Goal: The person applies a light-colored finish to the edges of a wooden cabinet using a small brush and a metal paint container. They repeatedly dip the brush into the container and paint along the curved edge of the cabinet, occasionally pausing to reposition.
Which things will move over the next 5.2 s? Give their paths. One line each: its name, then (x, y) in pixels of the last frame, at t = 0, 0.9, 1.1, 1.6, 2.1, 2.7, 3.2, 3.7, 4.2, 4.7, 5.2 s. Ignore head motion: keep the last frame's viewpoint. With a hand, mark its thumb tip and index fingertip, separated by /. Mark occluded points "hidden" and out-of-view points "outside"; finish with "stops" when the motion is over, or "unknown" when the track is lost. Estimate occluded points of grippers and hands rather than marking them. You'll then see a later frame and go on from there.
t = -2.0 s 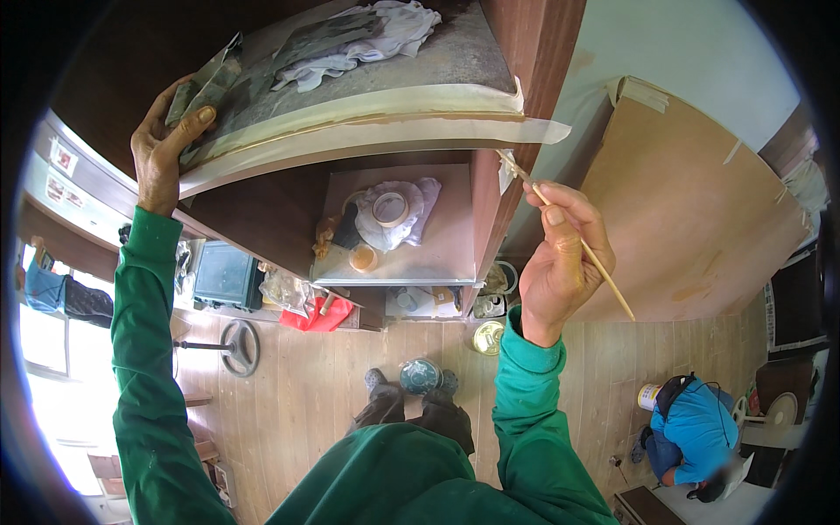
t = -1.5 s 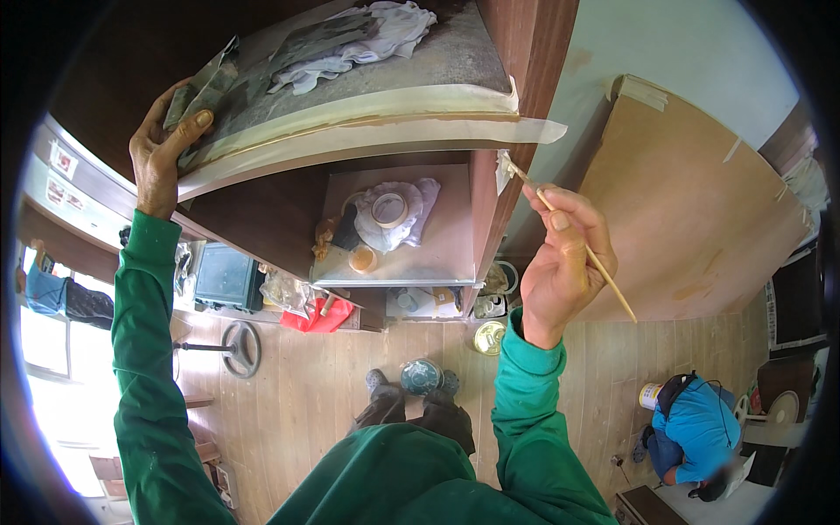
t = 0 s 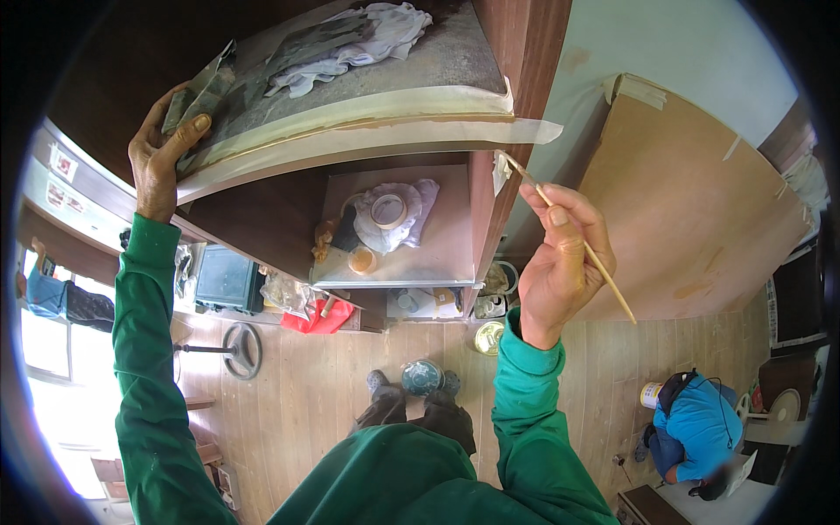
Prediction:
thin wooden paintbrush: (571, 234) (574, 267) (548, 267) (536, 225) stops
right hand: (556, 209)/(550, 189) (558, 248)/(552, 229) (528, 247)/(521, 231) (508, 204)/(502, 183) (505, 198)/(499, 179) (493, 213)/(491, 191) (497, 211)/(493, 191) stops

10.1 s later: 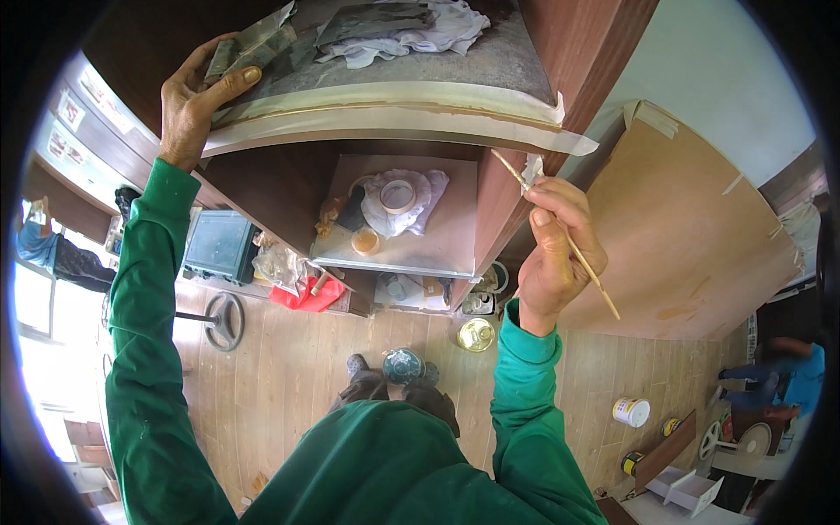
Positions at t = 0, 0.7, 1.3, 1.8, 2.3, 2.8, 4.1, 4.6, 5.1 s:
thin wooden paintbrush: (558, 228) (558, 228) (568, 229) (567, 231) (566, 228) (577, 230) (522, 436) (342, 439) (330, 461)
small square metal paint container: (252, 47) (251, 47) (252, 48) (251, 48) (252, 47) (250, 48) (210, 186) (312, 408) (290, 413)
right hand: (534, 212)/(535, 193) (534, 210)/(535, 193) (545, 210)/(546, 191) (545, 214)/(546, 195) (545, 209)/(545, 191) (558, 213)/(558, 196) (514, 429)/(512, 415) (319, 434)/(322, 423) (307, 450)/(309, 438)

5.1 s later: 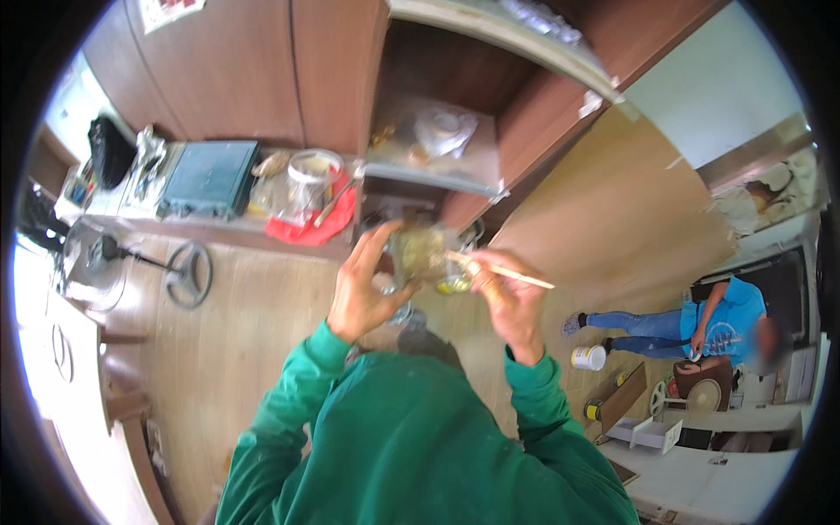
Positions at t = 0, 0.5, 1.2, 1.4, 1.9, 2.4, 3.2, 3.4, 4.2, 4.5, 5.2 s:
thin wooden paintbrush: (500, 270) (564, 247) (569, 227) (571, 228) (562, 221) (565, 213) (569, 225) (575, 222) (586, 112) (574, 105) (569, 103)
small square metal paint container: (424, 253) (493, 221) (525, 202) (521, 203) (513, 199) (496, 174) (493, 182) (489, 182) (434, 248) (431, 246) (431, 237)
left hand: (414, 287)/(401, 223) (478, 250)/(473, 190) (513, 228)/(508, 176) (512, 229)/(505, 176) (508, 227)/(495, 174) (499, 204)/(470, 154) (496, 212)/(467, 164) (493, 213)/(461, 166) (450, 269)/(406, 243) (445, 268)/(401, 240) (444, 260)/(402, 229)
right hand: (471, 269)/(467, 260) (540, 240)/(538, 234) (558, 222)/(554, 216) (558, 225)/(555, 217) (552, 219)/(547, 211) (561, 216)/(555, 205) (560, 230)/(556, 222) (570, 225)/(563, 215) (574, 107)/(570, 96) (560, 95)/(554, 85) (557, 95)/(550, 84)

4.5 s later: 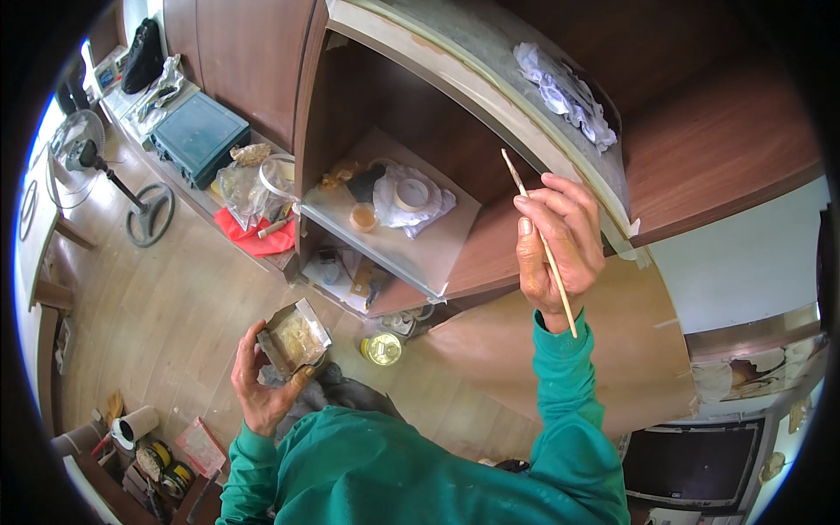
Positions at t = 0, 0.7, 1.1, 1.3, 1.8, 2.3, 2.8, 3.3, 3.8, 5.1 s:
thin wooden paintbrush: (543, 240) (539, 234) (541, 234) (541, 233) (543, 236) (544, 233) (546, 238) (549, 236) (556, 248) (571, 242)
small square metal paint container: (294, 339) (300, 328) (302, 327) (304, 327) (306, 327) (306, 327) (308, 327) (308, 327) (308, 325) (314, 322)
left hand: (303, 368)/(261, 319) (306, 359)/(267, 306) (308, 359)/(270, 306) (308, 359)/(272, 305) (309, 359)/(273, 305) (309, 359)/(273, 305) (311, 359)/(276, 305) (313, 358)/(278, 305) (313, 357)/(279, 304) (321, 354)/(286, 300)
right hand: (529, 217)/(525, 198) (526, 214)/(519, 194) (534, 212)/(523, 192) (534, 212)/(524, 192) (535, 215)/(525, 196) (535, 213)/(526, 194) (538, 219)/(529, 200) (538, 219)/(530, 198) (546, 233)/(540, 212) (554, 219)/(550, 200)

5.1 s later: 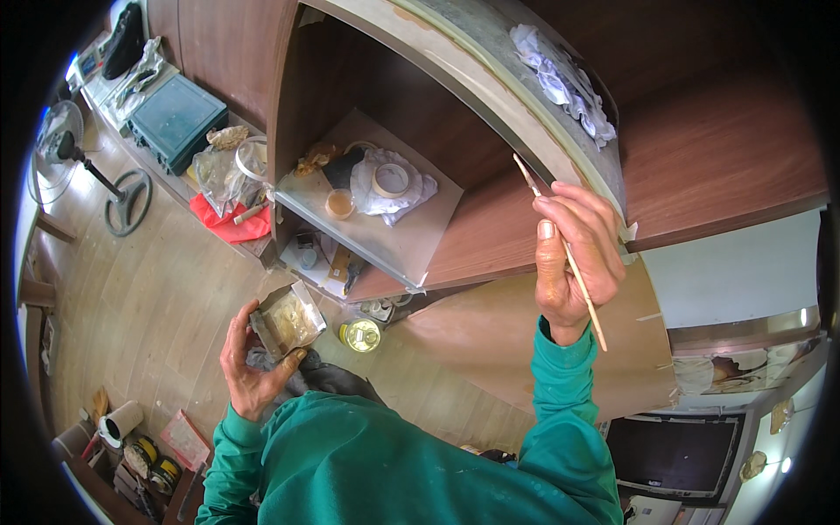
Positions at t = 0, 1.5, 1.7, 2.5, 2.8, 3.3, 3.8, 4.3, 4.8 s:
thin wooden paintbrush: (566, 247) (576, 253) (577, 250) (585, 254) (591, 263) (593, 262) (601, 276) (606, 279) (485, 388)
small square metal paint container: (287, 320) (289, 317) (290, 318) (290, 316) (290, 316) (293, 315) (294, 317) (294, 317) (340, 333)
left hand: (296, 353)/(257, 298) (298, 350)/(260, 296) (298, 351)/(260, 298) (298, 349)/(260, 295) (299, 349)/(260, 295) (299, 350)/(263, 294) (301, 349)/(265, 294) (299, 349)/(265, 294) (333, 369)/(325, 304)
right hand: (548, 220)/(545, 200) (559, 225)/(555, 207) (562, 224)/(555, 203) (571, 227)/(564, 208) (575, 236)/(573, 220) (575, 236)/(573, 219) (584, 252)/(582, 236) (589, 255)/(587, 239) (472, 375)/(461, 361)

